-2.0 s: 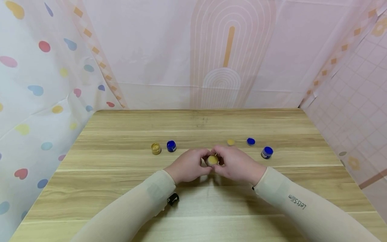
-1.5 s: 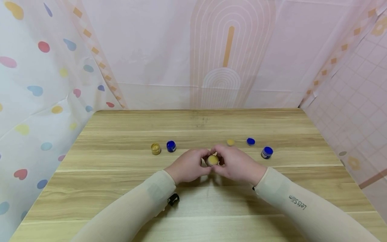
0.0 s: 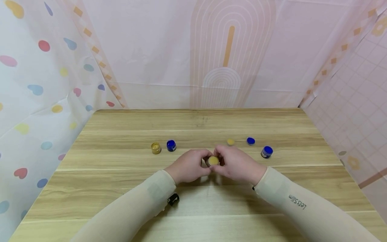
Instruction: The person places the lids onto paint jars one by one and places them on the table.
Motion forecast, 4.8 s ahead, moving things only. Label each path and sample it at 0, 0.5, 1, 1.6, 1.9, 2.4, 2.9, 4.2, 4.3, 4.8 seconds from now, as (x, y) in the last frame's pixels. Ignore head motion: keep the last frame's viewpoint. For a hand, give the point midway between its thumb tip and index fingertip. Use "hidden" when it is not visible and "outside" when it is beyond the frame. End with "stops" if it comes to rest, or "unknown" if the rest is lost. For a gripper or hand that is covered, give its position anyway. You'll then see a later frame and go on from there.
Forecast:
yellow paint jar: (210, 162) (211, 161) (210, 162) (210, 161) (211, 162) (211, 162) (211, 163) (211, 161) (212, 161) (235, 154)
yellow jar lid: (213, 161) (214, 159) (214, 160) (213, 160) (214, 161) (214, 160) (214, 161) (213, 159) (214, 159) (237, 151)
left hand: (205, 164) (205, 164) (205, 164) (204, 163) (205, 164) (204, 164) (205, 165) (205, 165) (205, 164) (193, 155)
right hand: (204, 164) (203, 161) (204, 164) (203, 163) (204, 164) (204, 163) (203, 164) (205, 163) (205, 162) (226, 152)

